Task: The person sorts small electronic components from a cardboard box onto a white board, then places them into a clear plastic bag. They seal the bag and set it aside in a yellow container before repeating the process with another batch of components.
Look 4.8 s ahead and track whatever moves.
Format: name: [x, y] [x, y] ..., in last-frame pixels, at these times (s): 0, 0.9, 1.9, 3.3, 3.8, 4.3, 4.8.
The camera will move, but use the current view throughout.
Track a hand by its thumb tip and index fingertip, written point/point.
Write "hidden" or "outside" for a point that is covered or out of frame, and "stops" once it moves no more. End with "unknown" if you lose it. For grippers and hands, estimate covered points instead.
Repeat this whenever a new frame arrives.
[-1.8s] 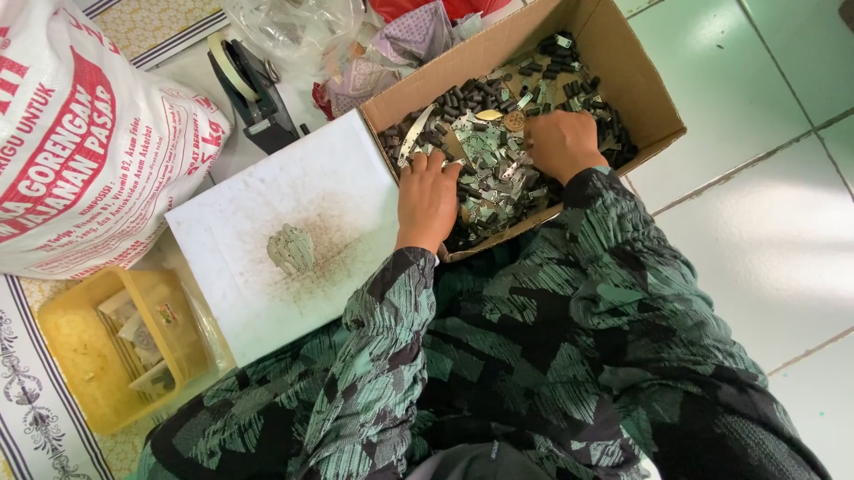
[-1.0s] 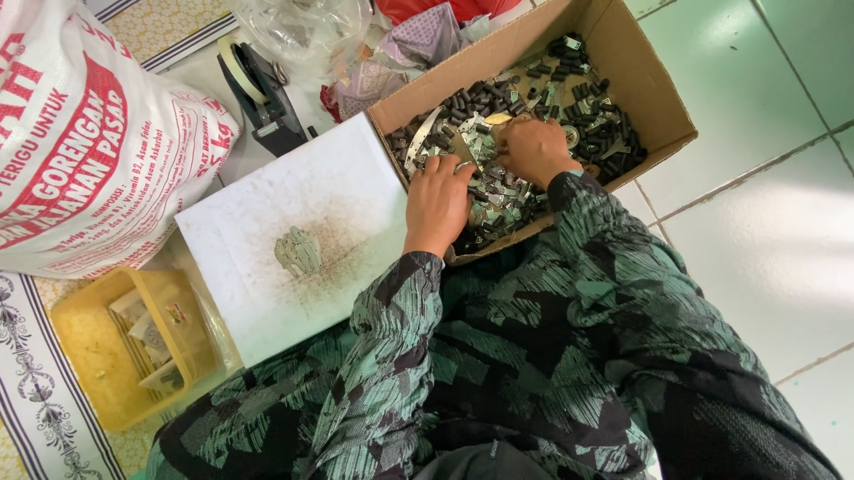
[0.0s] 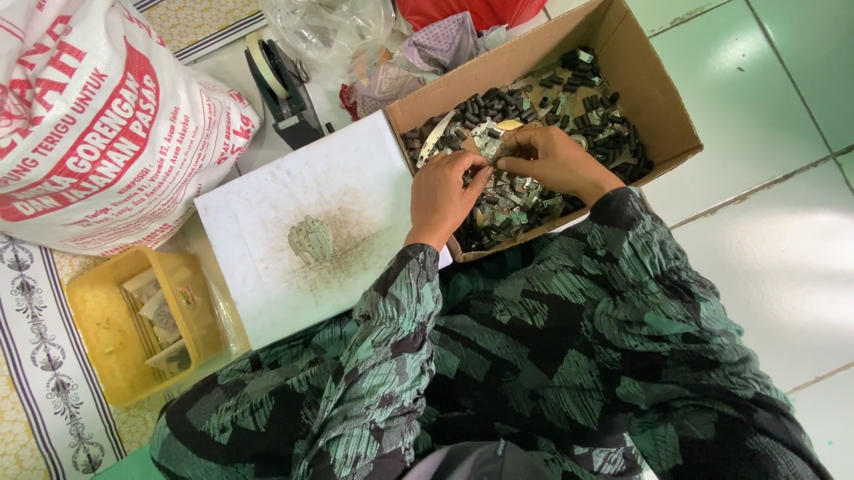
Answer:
small flat silver metal piece: [490, 156] [308, 315] [271, 264] hidden hidden hidden hidden
left hand: [490, 166]/[486, 164] [302, 311]/[306, 296] [255, 257]/[248, 240] [440, 188]/[453, 179] [434, 174]/[458, 161] [465, 187]/[462, 178] [462, 190]/[460, 190]
right hand: [497, 165]/[497, 158] [313, 327]/[308, 312] [280, 259]/[272, 248] [469, 209]/[457, 194] [539, 143]/[514, 151] [500, 203]/[504, 186] [508, 188]/[510, 172]

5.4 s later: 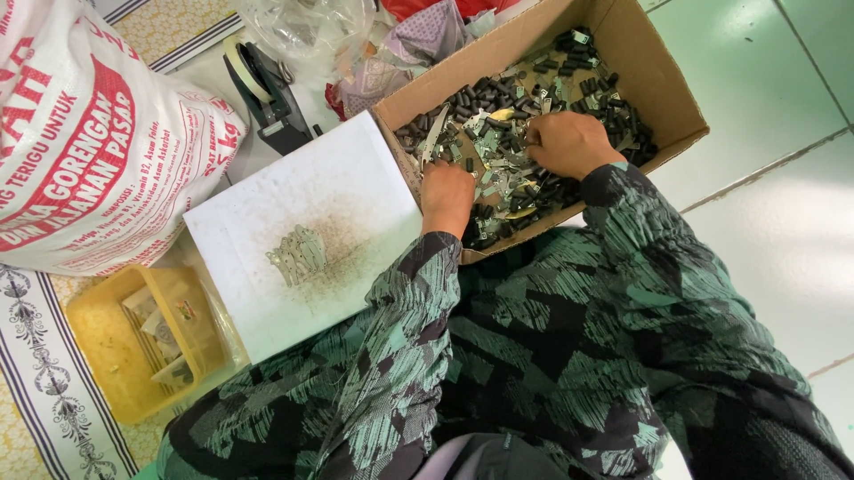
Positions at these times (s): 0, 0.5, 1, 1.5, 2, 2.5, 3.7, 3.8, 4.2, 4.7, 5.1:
small flat silver metal piece: hidden hidden hidden hidden [520, 123] [486, 142] [250, 272] [250, 276] hidden hidden hidden
left hand: [455, 193]/[457, 195] [452, 191]/[456, 198] [458, 187]/[459, 192] [450, 193]/[453, 202] [463, 186]/[471, 185] [374, 174]/[369, 156] [251, 290]/[236, 274] [251, 290]/[237, 273] [256, 285]/[232, 266] [264, 285]/[262, 282] [461, 229]/[460, 194]
right hand: [529, 148]/[536, 141] [527, 147]/[533, 142] [505, 165]/[508, 144] [524, 151]/[527, 139] [521, 124]/[522, 115] [490, 143]/[490, 132] [255, 276]/[251, 261] [260, 272]/[249, 259] [295, 263]/[279, 249] [468, 154]/[464, 136] [574, 129]/[573, 115]

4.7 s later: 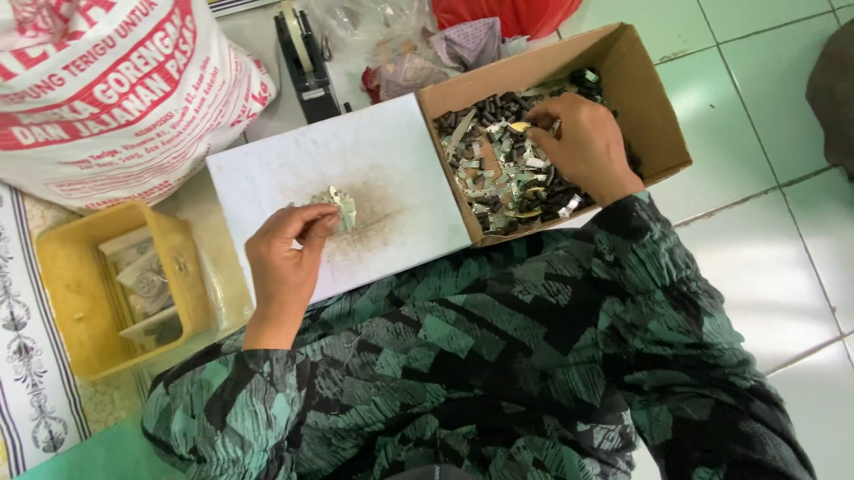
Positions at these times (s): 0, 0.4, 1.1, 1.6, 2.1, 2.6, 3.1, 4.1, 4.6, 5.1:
left hand: [340, 214]/[340, 210] [510, 200]/[514, 169] [506, 192]/[509, 154] stops
right hand: [533, 132]/[532, 116] [589, 145]/[589, 133] [524, 200]/[511, 169] [583, 161]/[582, 147] [576, 161]/[575, 165] [589, 168]/[592, 143] [582, 146]/[573, 135] [580, 146]/[582, 142] [599, 161]/[608, 154] [616, 154]/[612, 152]

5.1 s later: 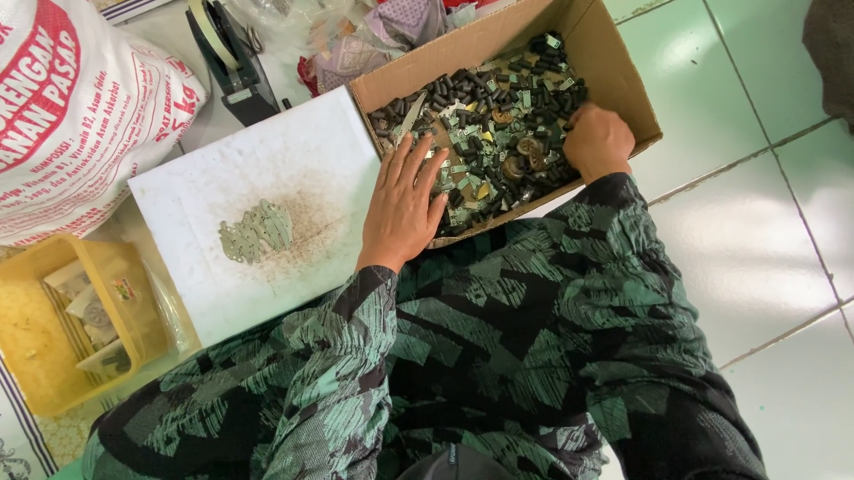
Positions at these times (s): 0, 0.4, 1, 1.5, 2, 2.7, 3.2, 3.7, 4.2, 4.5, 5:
left hand: [447, 193]/[445, 151] [447, 192]/[445, 151] [448, 196]/[446, 154] [447, 192]/[445, 149] [438, 186]/[442, 146] [443, 186]/[445, 147] [444, 187]/[446, 149] [447, 185]/[447, 148] [443, 184]/[443, 143] [438, 176]/[426, 130] [459, 132]/[448, 82]
right hand: [580, 132]/[577, 129] [529, 130]/[517, 109] [538, 149]/[541, 160] [468, 200]/[462, 166] [473, 167]/[468, 146] [509, 135]/[510, 130] [575, 144]/[571, 127] [541, 128]/[550, 87] [613, 91]/[616, 69] [557, 85]/[553, 86] [533, 127]/[516, 105]

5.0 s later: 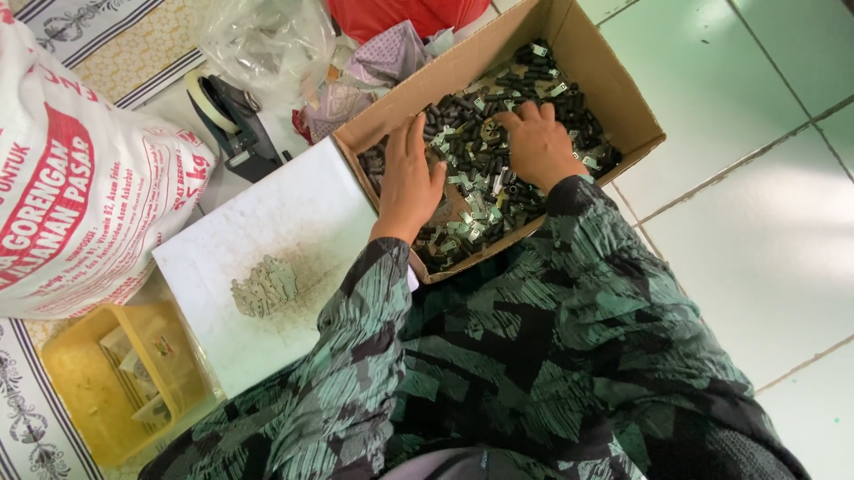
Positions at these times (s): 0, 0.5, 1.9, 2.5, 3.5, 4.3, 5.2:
small flat silver metal piece: hidden hidden hidden [495, 158] [288, 282] [274, 287] [274, 273]
left hand: [441, 160]/[422, 114] [480, 174]/[477, 125] [457, 227]/[464, 204] [442, 231]/[438, 192] [257, 351]/[235, 320] [290, 344]/[264, 313] [293, 342]/[276, 313]
right hand: [521, 140]/[501, 121] [546, 155]/[515, 154] [479, 160]/[481, 152] [495, 162]/[497, 155] [293, 297]/[303, 275] [274, 287]/[264, 272] [276, 278]/[269, 264]

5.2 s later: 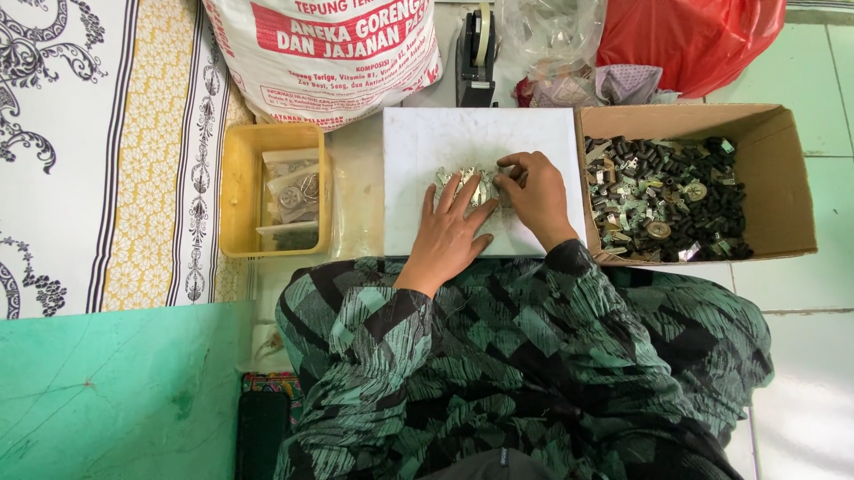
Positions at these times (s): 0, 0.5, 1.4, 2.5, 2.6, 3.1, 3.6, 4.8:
left hand: [488, 234]/[493, 204] [427, 194]/[423, 170] [544, 218]/[547, 187] [630, 199]/[647, 194] [653, 193]/[670, 186] [662, 173]/[681, 161] [663, 177]/[682, 163] [669, 177]/[685, 165]
right hand: [502, 179]/[503, 165] [507, 181]/[505, 167] [641, 198]/[642, 179] [665, 227]/[671, 225] [679, 224]/[683, 223] [701, 225]/[697, 229] [703, 216]/[699, 187] [672, 236]/[656, 214]

